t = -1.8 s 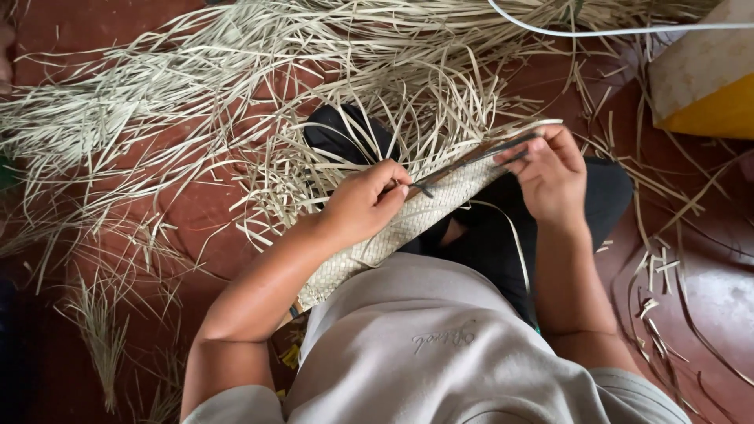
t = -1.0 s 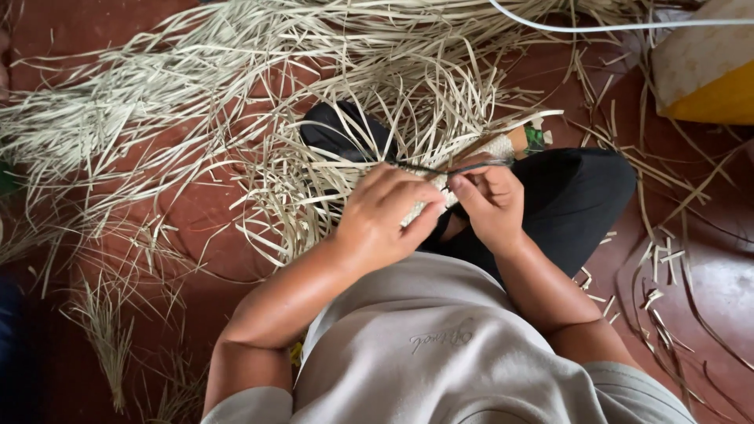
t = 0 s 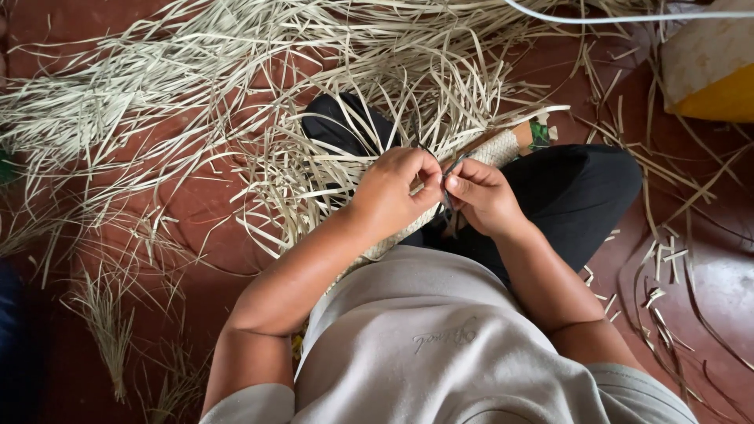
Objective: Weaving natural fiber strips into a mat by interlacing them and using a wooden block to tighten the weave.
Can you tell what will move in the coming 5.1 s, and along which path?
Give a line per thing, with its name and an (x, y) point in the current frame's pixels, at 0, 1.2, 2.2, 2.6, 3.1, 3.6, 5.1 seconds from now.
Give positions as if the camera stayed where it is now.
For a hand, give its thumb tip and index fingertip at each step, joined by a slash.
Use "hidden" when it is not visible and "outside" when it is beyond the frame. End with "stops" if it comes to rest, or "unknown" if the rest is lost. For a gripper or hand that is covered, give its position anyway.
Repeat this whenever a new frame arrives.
black tying cord: (448, 183) (436, 212) (434, 162) (455, 176) (453, 183) (438, 183) (456, 174)
left hand: (438, 176)/(434, 175) (434, 192)/(429, 190) (427, 165)/(427, 165) (437, 165)/(439, 163) (443, 169)/(439, 155) (430, 160)/(430, 158) (414, 152)/(421, 143)
right hand: (449, 179)/(448, 185) (436, 187)/(442, 183) (446, 157)/(442, 154) (457, 154)/(451, 150) (449, 162)/(447, 157) (449, 163)/(451, 151) (476, 141)/(451, 135)

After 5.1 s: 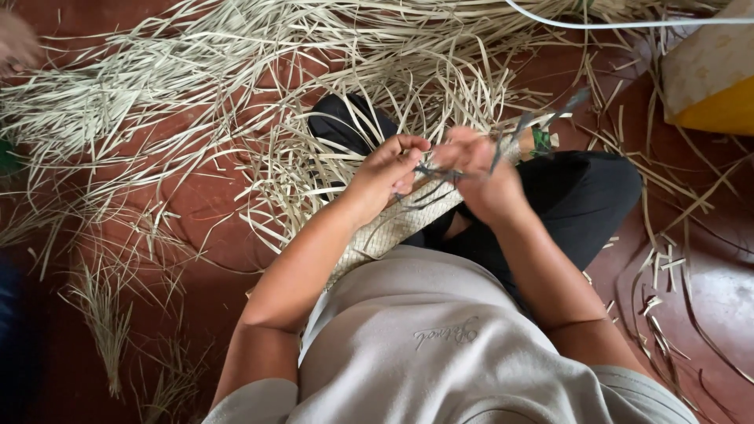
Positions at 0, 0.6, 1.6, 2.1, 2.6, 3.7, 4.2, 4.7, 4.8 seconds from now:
woven fiber mat: (415, 214) (415, 214) (415, 214) (415, 214) (411, 213) (404, 167) stops
narrow wooden slat: (416, 186) (416, 186) (416, 186) (416, 186) (411, 201) (427, 203) stops
wide wooden slat: (525, 139) (525, 139) (525, 139) (525, 139) (299, 292) hidden hidden hidden hidden
black tying cord: (459, 173) (443, 183) (532, 211) hidden hidden (557, 230) stops
black tying cord: hidden hidden hidden (268, 296) (279, 287) (281, 264) (281, 282) (275, 276) (277, 275)
left hand: (417, 153)/(424, 145) (416, 181)/(418, 148) (384, 151)/(390, 144) (231, 288)/(228, 259) (288, 305)/(274, 272) (267, 287)/(270, 249) (274, 265)/(276, 261) (276, 259)/(275, 262) (276, 257)/(275, 261)
right hand: (478, 144)/(453, 137) (503, 187)/(484, 181) (606, 236)/(593, 231) unknown

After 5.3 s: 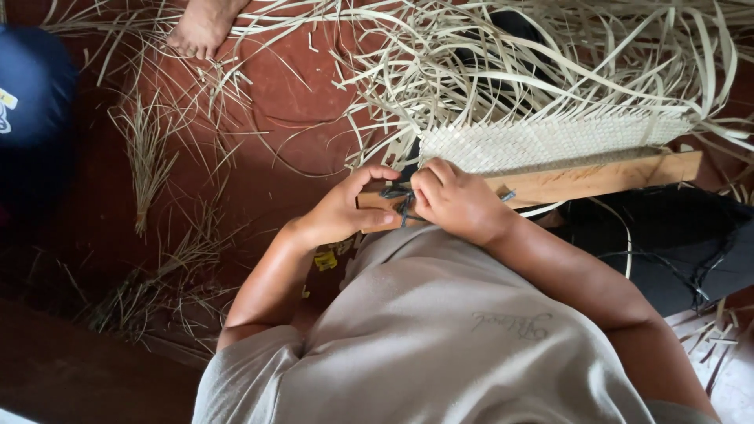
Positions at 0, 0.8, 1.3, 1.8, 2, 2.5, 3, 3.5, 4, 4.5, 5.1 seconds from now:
black tying cord: (403, 200) (405, 206) (417, 209) (409, 206) (403, 200) (425, 199) (421, 194) (417, 196) (422, 198) (426, 191) (422, 200)
left hand: (393, 220)/(396, 179) (393, 199)/(402, 184) (412, 186)/(408, 184) (408, 173)/(419, 167) (413, 214)/(425, 178) (405, 228)/(426, 181) (407, 225)/(423, 177) (408, 224)/(422, 176) (400, 218)/(417, 185) (411, 202)/(417, 193) (404, 200)/(407, 194)
right hand: (417, 190)/(423, 188) (417, 194)/(419, 193) (435, 166)/(437, 164) (414, 208)/(422, 204) (414, 201)/(428, 204) (498, 167)/(508, 164) (484, 180)/(490, 168) (434, 212)/(443, 202) (477, 203)/(492, 206) (468, 195)/(461, 180) (422, 229)/(434, 223)

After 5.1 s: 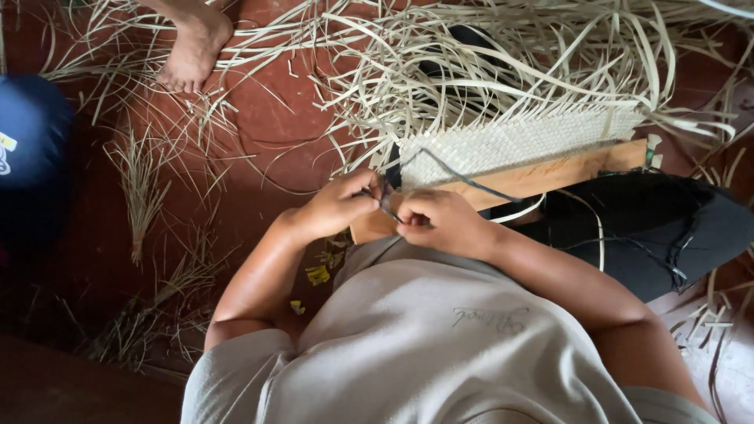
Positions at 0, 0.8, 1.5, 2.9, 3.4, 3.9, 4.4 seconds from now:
woven fiber mat: (518, 139) (521, 136) (516, 139) (529, 153) (544, 143) (563, 134) (560, 127)
narrow wooden slat: (504, 186) (513, 183) (556, 166) (595, 191) outside outside (660, 293)
wide wooden slat: hidden hidden hidden (675, 146) (698, 136) (749, 119) outside
black tying cord: (395, 200) (527, 175) hidden hidden hidden hidden hidden
left hand: (380, 202)/(382, 197) (395, 217)/(402, 185) (472, 214)/(491, 186) (471, 203)/(469, 194) (470, 215)/(480, 192) (467, 216)/(477, 185) (471, 213)/(485, 170)
right hand: (399, 228)/(410, 222) (567, 202)/(560, 204) outside (619, 191)/(624, 175) outside outside (682, 279)/(681, 277)

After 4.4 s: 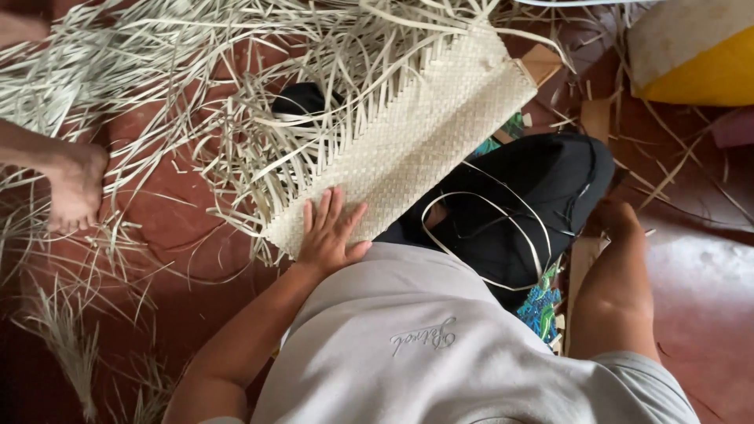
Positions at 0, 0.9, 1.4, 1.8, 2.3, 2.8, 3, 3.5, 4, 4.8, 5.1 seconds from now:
woven fiber mat: (406, 141) (403, 137) (401, 124) (398, 131) (402, 134) (371, 146) (369, 153) (351, 171) (345, 171) (289, 144) (236, 146)
narrow wooden slat: (588, 230) (580, 244) stops
wide wooden slat: (538, 65) (539, 56) (550, 32) (534, 28) (521, 25) (539, 73) (522, 78) (465, 83) (455, 81) outside (178, 347)
left hand: (368, 244)/(363, 202) (367, 246)/(356, 204) (395, 213)/(381, 158) (386, 209)/(370, 152) (380, 208)/(363, 167) (357, 170)/(365, 151) (360, 184)/(372, 156) (351, 207)/(372, 176) (345, 206)/(365, 175) (313, 164)/(286, 132) (244, 146)/(244, 105)
right hand: (596, 212)/(595, 210) (423, 163)/(428, 147) (396, 163)/(401, 141) (385, 169)/(378, 152) (380, 188)/(374, 155) (394, 144)/(385, 123) (393, 146)/(377, 131) (366, 162)/(360, 172) (375, 145)/(371, 139) (377, 123)/(376, 90) (292, 207)/(282, 153)

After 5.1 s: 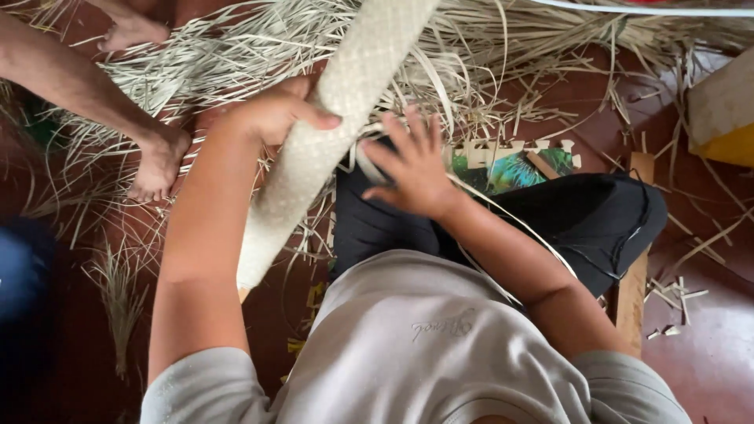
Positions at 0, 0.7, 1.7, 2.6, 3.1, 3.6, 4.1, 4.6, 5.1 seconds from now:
woven fiber mat: (324, 130) (278, 100) (383, 182) (381, 188) (384, 179) (416, 141) (440, 131) (446, 110) (473, 97)
wide wooden slat: (242, 293) (188, 207) (513, 92) (514, 107) (510, 85) (539, 47) (593, 79) (280, 193) (347, 223)
left hand: (333, 129)/(337, 98) (330, 76)/(334, 24) (408, 187)/(420, 144) (413, 186)/(435, 159) (407, 183)/(428, 143) (394, 188)/(383, 130) (394, 208)/(411, 182) (400, 155)/(405, 134) (299, 224)/(307, 232)
right hand: (356, 193)/(362, 140) (458, 73)/(453, 57) (444, 140)/(447, 130) (461, 123)/(449, 111) (449, 132)/(462, 126) (446, 129)/(440, 116) (494, 114)/(492, 97) (470, 107)/(472, 89) (462, 101)/(454, 78)

